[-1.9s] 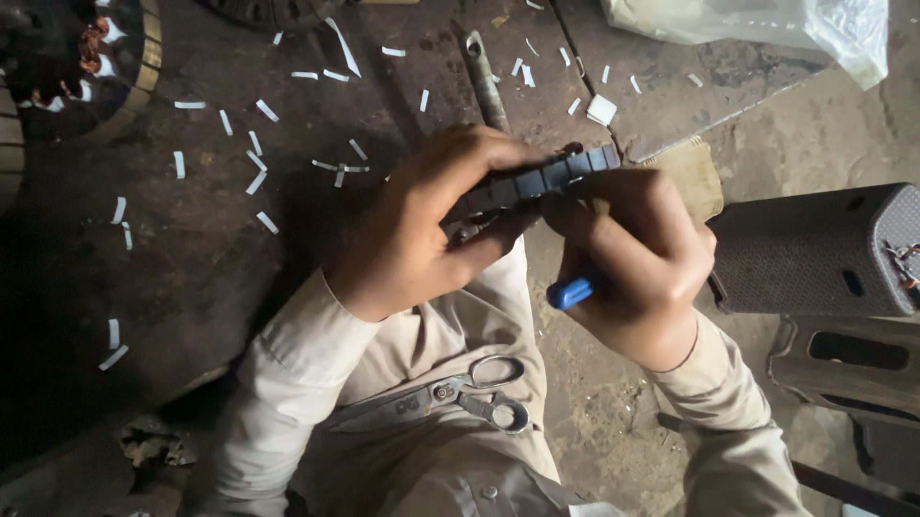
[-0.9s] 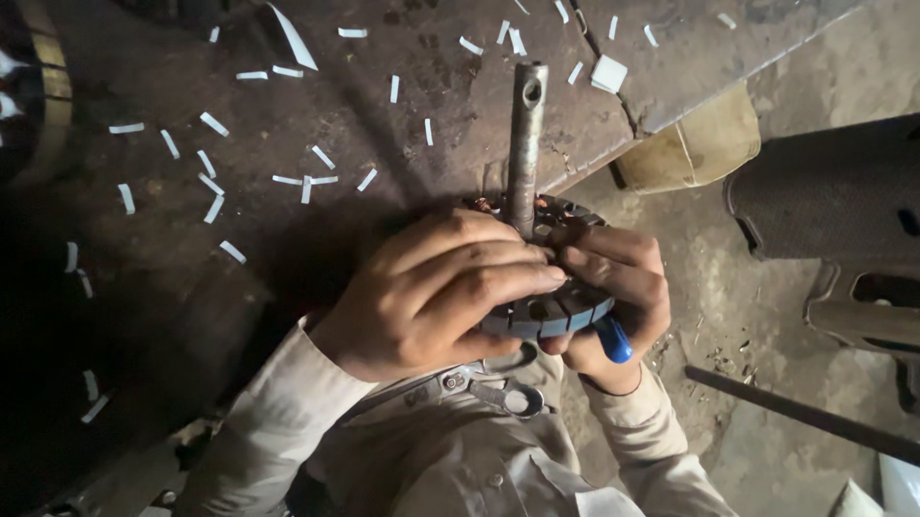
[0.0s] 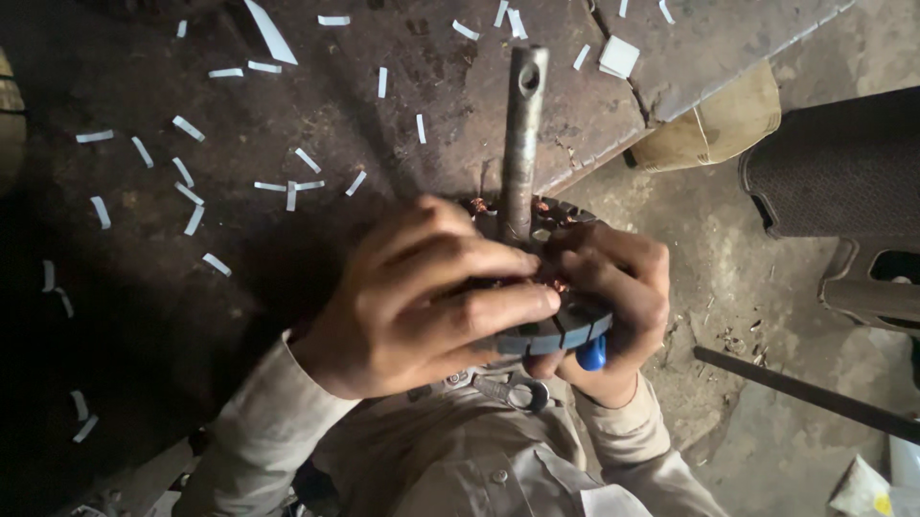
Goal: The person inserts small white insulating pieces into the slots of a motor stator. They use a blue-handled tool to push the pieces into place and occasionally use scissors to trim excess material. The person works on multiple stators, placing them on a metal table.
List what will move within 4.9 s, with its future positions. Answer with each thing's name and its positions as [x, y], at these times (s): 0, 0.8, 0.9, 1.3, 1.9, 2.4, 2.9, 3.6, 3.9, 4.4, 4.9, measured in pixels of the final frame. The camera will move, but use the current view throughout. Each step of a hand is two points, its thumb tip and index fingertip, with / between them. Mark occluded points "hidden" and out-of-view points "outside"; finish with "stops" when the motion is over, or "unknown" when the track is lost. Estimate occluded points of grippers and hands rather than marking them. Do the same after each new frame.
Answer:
motor stator with copper coils and steel shaft: [520, 280] [479, 244] [488, 249] [477, 211] [472, 201] [456, 186] [458, 194] [487, 151] [459, 133] [429, 101] [429, 101]
blue-handled screwdriver: [591, 352] [526, 285] [528, 276] [527, 258] [508, 255] [472, 262] [473, 258] [540, 198] [628, 72] outside outside
large metal scissors: [463, 379] [463, 379] [463, 379] [463, 379] [463, 379] [463, 379] [463, 379] [463, 379] [463, 379] [463, 379] [448, 390]
left hand: [537, 347]/[541, 293] [488, 294]/[487, 237] [496, 305]/[499, 244] [503, 278]/[497, 222] [492, 267]/[477, 215] [463, 245]/[448, 195] [474, 248]/[451, 203] [512, 232]/[508, 146] [477, 216]/[446, 114] [504, 257]/[548, 269] [663, 97]/[659, 102]
right hand: [518, 348]/[591, 257] [468, 314]/[562, 188] [468, 313]/[568, 182] [469, 306]/[568, 179] [463, 300]/[550, 166] [455, 302]/[542, 156] [451, 302]/[556, 159] [536, 274]/[672, 116] [650, 93]/[755, 1] [648, 200]/[680, 164] [505, 430]/[497, 393]

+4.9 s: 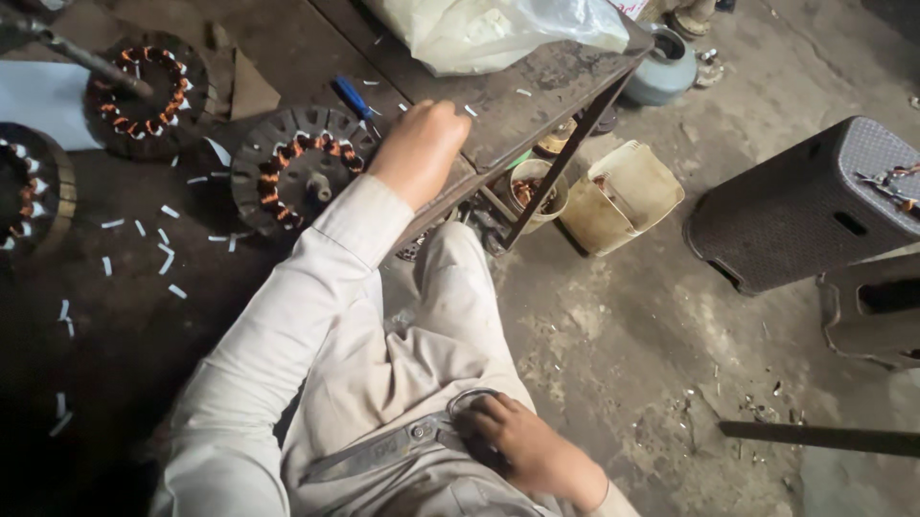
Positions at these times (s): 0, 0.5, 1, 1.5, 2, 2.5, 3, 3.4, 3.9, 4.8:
motor stator with copper coils and steel shaft: [306, 174] [306, 174] [306, 174] [306, 174] [306, 174] [306, 174] [306, 174] [306, 174] [313, 191] [382, 229]
large metal scissors: [421, 431] [432, 442] [453, 441] [411, 353] [369, 354] [365, 353] [418, 429] [423, 435] stops
small white insulating piece: hidden hidden hidden [219, 258] [223, 297] [218, 316] [205, 333] [350, 330] [325, 248] [346, 224]
left hand: [451, 136]/[453, 140] [458, 130]/[448, 119] [475, 144]/[463, 127] [222, 267]/[208, 247] [225, 309]/[213, 291] [223, 326]/[214, 311] [208, 345]/[192, 324] [338, 340]/[343, 319] [223, 185]/[170, 149] [320, 237]/[288, 195]
right hand: [487, 461]/[467, 421] [493, 461]/[463, 410] [507, 453]/[495, 427] [429, 419]/[422, 353] [351, 401]/[380, 386] [350, 402]/[353, 389] [433, 449]/[417, 391] [377, 341]/[355, 324] [345, 251]/[332, 236] [368, 221]/[359, 215]

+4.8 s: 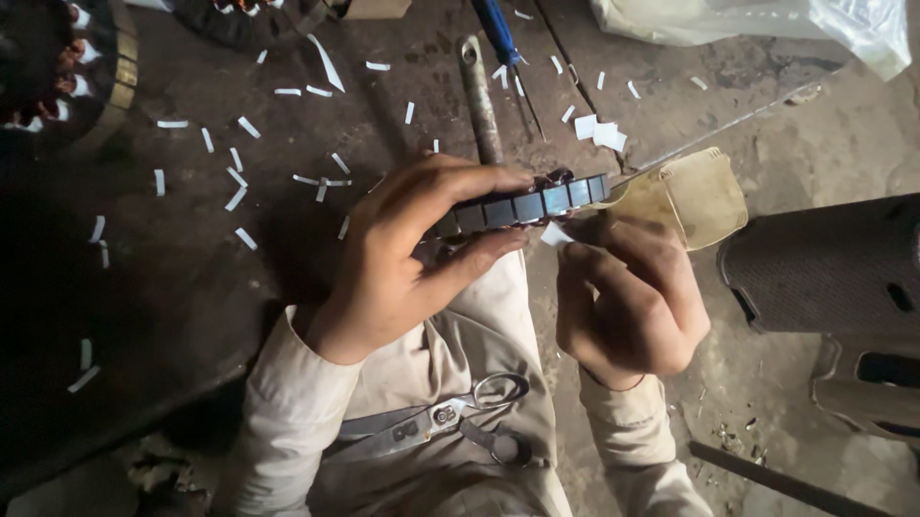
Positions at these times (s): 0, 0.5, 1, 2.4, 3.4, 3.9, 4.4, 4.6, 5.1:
motor stator with copper coils and steel shaft: [510, 210] [509, 227] [514, 230] [519, 230] [514, 285] [510, 281] [509, 278] [505, 282] [497, 296]
left hand: [518, 241]/[514, 180] [511, 248]/[513, 181] [516, 258]/[508, 193] [504, 282]/[508, 209] [520, 337]/[521, 272] [522, 327]/[524, 262] [494, 296]/[507, 252] [498, 301]/[504, 263] [492, 335]/[485, 289]
right hand: [578, 239]/[596, 242] [569, 245]/[580, 244] [567, 260]/[607, 254] [588, 262]/[555, 246] [513, 324]/[552, 252] [513, 320]/[551, 251] [498, 342]/[574, 226] [487, 353]/[567, 239] [472, 375]/[537, 261]

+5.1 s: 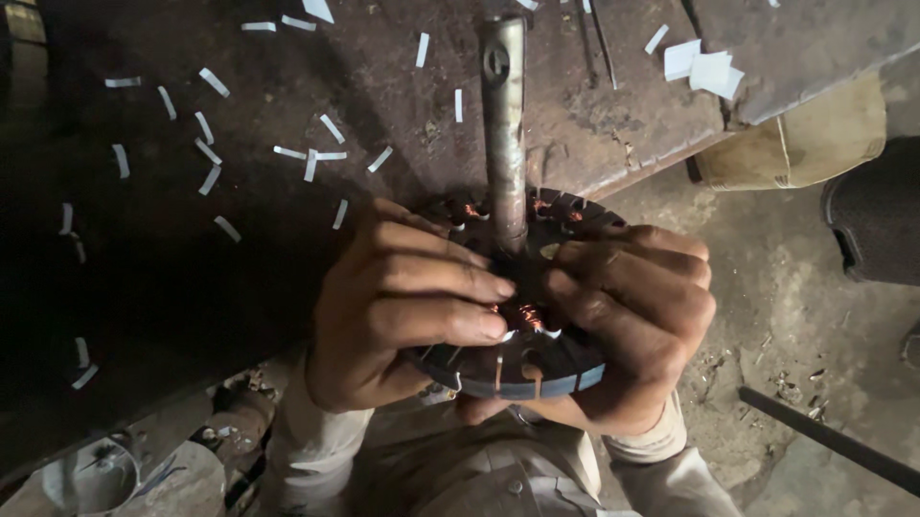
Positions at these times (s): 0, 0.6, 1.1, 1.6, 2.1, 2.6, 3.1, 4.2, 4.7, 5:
motor stator with copper coils and steel shaft: [513, 293] [511, 290] [542, 176] [572, 199] [529, 153] [515, 169] [523, 151] [478, 89] [472, 106] [472, 106]
left hand: [488, 383]/[485, 325] [498, 412]/[486, 329] [512, 248]/[536, 193] [548, 253]/[575, 190] [535, 237]/[495, 156] [513, 234]/[439, 162] [513, 253]/[523, 153] [432, 128]/[433, 78] [717, 190]/[774, 164] [744, 80]/[751, 77]
right hand: [460, 421]/[565, 286] [462, 386]/[572, 284] [552, 232]/[653, 88] [601, 237]/[665, 136] [590, 217]/[675, 72] [558, 238]/[604, 243] [566, 224]/[591, 217] [572, 305]/[607, 269] [515, 452]/[511, 403] [518, 438]/[512, 377]

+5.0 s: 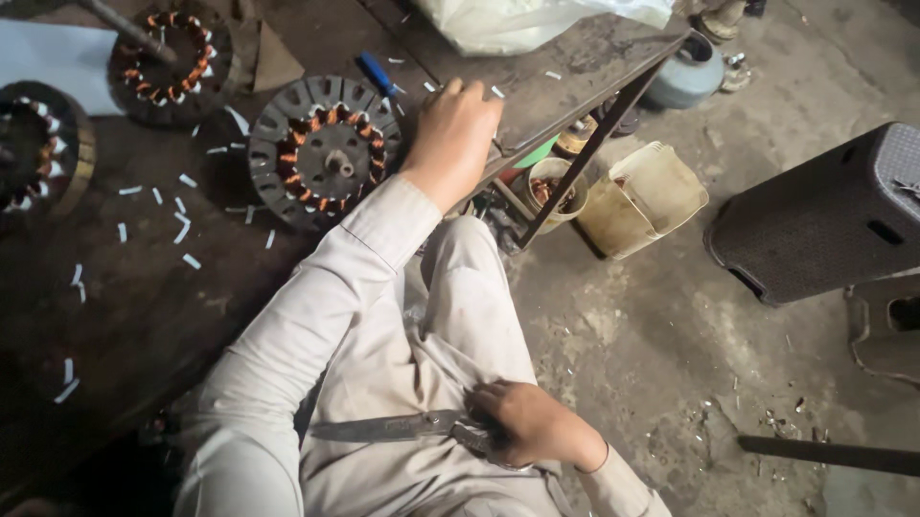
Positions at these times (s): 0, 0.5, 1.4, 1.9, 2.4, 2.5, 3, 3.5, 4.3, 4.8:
motor stator with copper coils and steel shaft: [325, 154] [325, 154] [325, 154] [325, 154] [325, 154] [325, 154] [325, 154] [325, 154] [326, 166] [379, 188]
large metal scissors: [438, 422] [538, 383] [340, 364] [385, 381] [405, 420] stops
small white insulating piece: hidden hidden [266, 348] [199, 380] [306, 339] [300, 340] [314, 342] [315, 332] [323, 155] [369, 176]
left hand: [483, 121]/[488, 119] [477, 93]/[482, 86] [261, 364]/[246, 354] [196, 395]/[178, 386] [302, 351]/[289, 341] [294, 354]/[281, 339] [311, 357]/[295, 337] [310, 348]/[297, 331] [286, 176]/[208, 148] [352, 214]/[328, 193]
right hand: [497, 456]/[471, 398] [542, 428]/[544, 388] [338, 415]/[344, 371] [425, 405]/[408, 348] [475, 259]/[486, 258] [473, 259]/[470, 269] [509, 274]/[480, 286] [490, 326]/[509, 324] [338, 168]/[343, 143] [388, 174]/[398, 170]

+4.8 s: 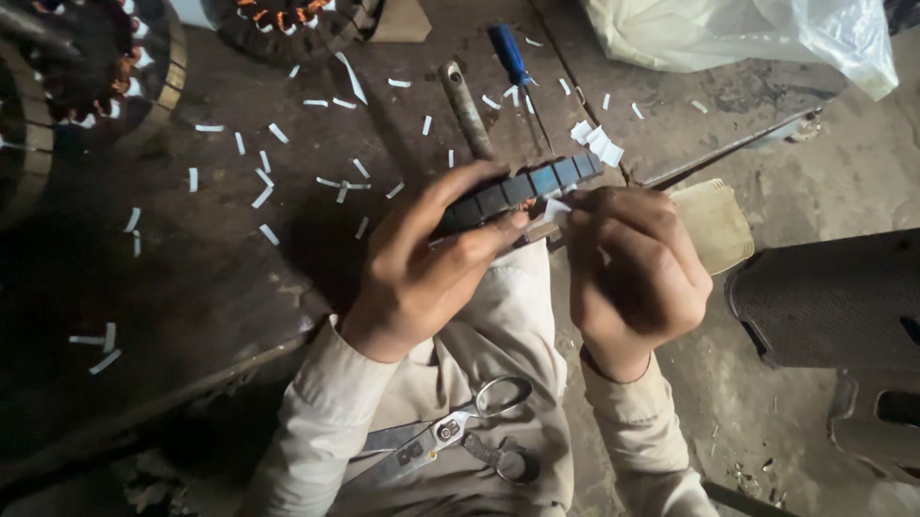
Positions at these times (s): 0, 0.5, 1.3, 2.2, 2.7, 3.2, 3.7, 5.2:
motor stator with copper coils and steel shaft: [506, 197] [508, 212] [509, 223] [513, 222] [519, 232] [520, 230] [531, 246] [530, 257]
small white insulating piece: [555, 210] [537, 231] [533, 231] [545, 231] hidden hidden hidden hidden
left hand: [503, 235]/[511, 218] [506, 243]/[509, 226] [508, 259]/[508, 246] [526, 248]/[521, 194] [534, 255]/[526, 200] [542, 257]/[537, 195] [553, 281]/[531, 220] [537, 292]/[518, 222]
right hand: [573, 211]/[603, 221] [553, 237]/[569, 236] [563, 246]/[546, 250] [579, 285]/[559, 254] [582, 292]/[554, 251] [574, 274]/[550, 238] [567, 273]/[610, 246] [545, 273]/[593, 201]

